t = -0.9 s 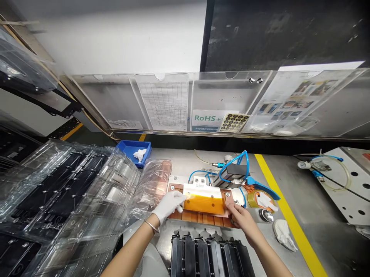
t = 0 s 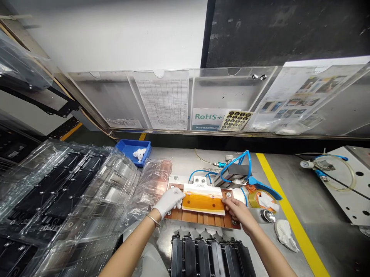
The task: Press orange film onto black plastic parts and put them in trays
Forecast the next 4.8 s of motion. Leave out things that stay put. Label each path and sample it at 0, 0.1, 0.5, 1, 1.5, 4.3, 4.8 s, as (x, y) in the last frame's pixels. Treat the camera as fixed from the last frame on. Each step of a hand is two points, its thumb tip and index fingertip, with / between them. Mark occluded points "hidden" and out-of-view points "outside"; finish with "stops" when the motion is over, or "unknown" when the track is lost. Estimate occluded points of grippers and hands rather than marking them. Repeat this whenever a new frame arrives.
left hand: (185, 195)/(181, 199) (185, 195)/(180, 199) (168, 193)/(163, 199) outside outside (200, 225)/(200, 215) (217, 228)/(213, 201)

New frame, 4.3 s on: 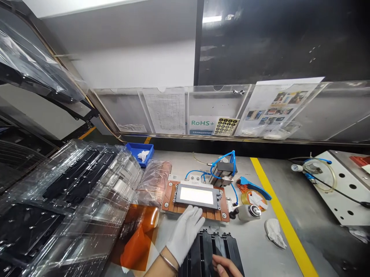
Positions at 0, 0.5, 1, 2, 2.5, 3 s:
black rectangular plastic part: (197, 195) (198, 197) (197, 195) (190, 252) (195, 249) (183, 246)
left hand: (192, 213)/(194, 207) (206, 216)/(205, 194) (181, 196)/(175, 185) (158, 226)/(158, 216) (164, 246)/(173, 238) outside/(195, 276)

